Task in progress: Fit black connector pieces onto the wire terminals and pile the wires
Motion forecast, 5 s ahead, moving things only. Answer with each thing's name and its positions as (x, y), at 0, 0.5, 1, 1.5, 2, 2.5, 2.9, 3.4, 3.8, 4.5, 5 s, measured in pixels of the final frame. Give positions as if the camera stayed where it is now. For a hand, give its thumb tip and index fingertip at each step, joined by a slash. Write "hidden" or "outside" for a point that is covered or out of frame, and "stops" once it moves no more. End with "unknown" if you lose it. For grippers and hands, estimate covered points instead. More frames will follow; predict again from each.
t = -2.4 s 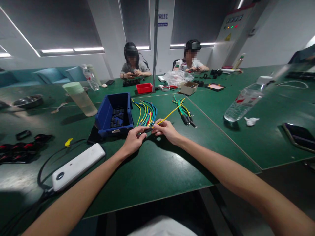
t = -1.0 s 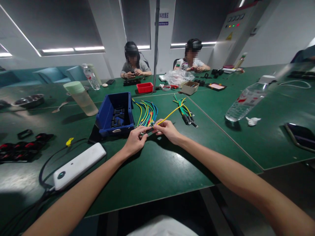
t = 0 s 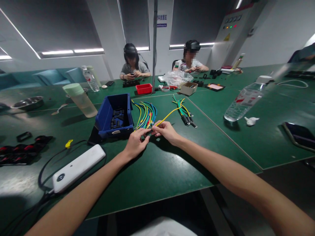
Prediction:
yellow wire with ring terminal: (167, 117) (168, 117) (169, 115) (166, 115) (169, 107) (176, 100) (181, 97) (186, 97) (185, 100) (183, 106) (182, 106)
black connector sleeve: (149, 133) (148, 133) (147, 130) (149, 133) (157, 126) (166, 120) (174, 116) (182, 115) hidden hidden hidden
left hand: (149, 137)/(152, 131) (148, 136)/(152, 131) (149, 135)/(150, 130) (152, 137)/(154, 129) (145, 133)/(147, 131) (128, 124)/(129, 123) (128, 123)/(123, 128) stops
right hand: (153, 128)/(153, 129) (152, 128)/(152, 130) (151, 129)/(153, 120) (153, 128)/(158, 116) (157, 122)/(160, 113) (167, 115)/(167, 108) (175, 112)/(174, 113) (182, 111)/(181, 113) (184, 114)/(184, 116) (185, 117)/(184, 117) (185, 116)/(184, 115)

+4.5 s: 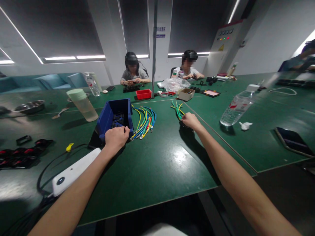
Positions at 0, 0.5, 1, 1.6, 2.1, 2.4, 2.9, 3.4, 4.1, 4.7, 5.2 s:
black connector sleeve: hidden hidden hidden hidden (128, 132) (135, 135) (138, 137) stops
left hand: (128, 127)/(124, 133) (127, 127)/(124, 132) (127, 127)/(124, 132) (123, 127)/(123, 126) (129, 130)/(129, 130) (137, 134)/(136, 134) (141, 137)/(141, 136) (142, 138)/(142, 137) stops
right hand: (183, 121)/(182, 122) (183, 121)/(182, 119) (180, 116)/(181, 115) (163, 120)/(165, 113) (155, 115)/(156, 113) (154, 112)/(157, 113) (154, 115)/(158, 117) (156, 115)/(158, 117) (157, 112)/(159, 114) (152, 109)/(154, 112) (152, 109)/(151, 114)

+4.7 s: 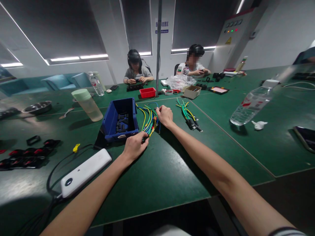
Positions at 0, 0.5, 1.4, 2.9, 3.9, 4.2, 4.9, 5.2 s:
blue wire with ring terminal: (159, 117) (158, 113) (163, 125) (175, 118) stops
right hand: (158, 108)/(160, 111) (157, 108)/(156, 114) (164, 116)/(164, 124) (167, 121)/(169, 122) (165, 123)/(169, 124) (165, 123)/(168, 124) stops

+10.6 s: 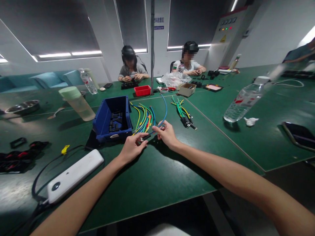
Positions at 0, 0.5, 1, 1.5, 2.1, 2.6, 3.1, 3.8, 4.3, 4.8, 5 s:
blue wire with ring terminal: (165, 117) (165, 118) (162, 121) (164, 115) (166, 105) (172, 104) (177, 105) (178, 108) stops
black connector sleeve: (146, 137) (146, 138) (145, 137) (147, 137) (157, 131) (166, 124) (173, 122) hidden hidden hidden hidden
left hand: (148, 142)/(149, 135) (147, 142)/(149, 136) (146, 141)/(149, 135) (147, 140)/(148, 138) (142, 143)/(145, 139) (139, 141)/(144, 141) (139, 141)/(144, 141) (134, 136)/(138, 138) (124, 126)/(124, 124) (127, 127)/(122, 132) (126, 127)/(123, 133)
right hand: (153, 127)/(158, 127) (153, 126)/(158, 127) (154, 126)/(157, 126) (148, 135)/(150, 127) (154, 127)/(154, 119) (165, 119)/(165, 117) (172, 118)/(173, 116) (179, 117)/(179, 117) (182, 119)/(180, 118) stops

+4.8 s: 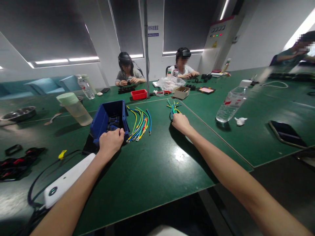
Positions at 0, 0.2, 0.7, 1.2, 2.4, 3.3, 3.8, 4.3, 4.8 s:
black connector sleeve: hidden hidden hidden hidden hidden (118, 129) (125, 135) (141, 144) hidden
left hand: (123, 130)/(119, 135) (123, 130)/(119, 136) (123, 130)/(120, 136) (123, 130)/(116, 137) (123, 130)/(117, 136) (117, 132)/(121, 127) (128, 134)/(130, 131) (143, 145)/(146, 143) (145, 148)/(147, 147)
right hand: (177, 121)/(175, 121) (176, 122)/(175, 121) (176, 122)/(174, 121) (175, 121)/(174, 121) (167, 119)/(169, 118) (165, 119)/(167, 118) (164, 119)/(166, 119) (156, 123)/(159, 126) (150, 122)/(156, 126)

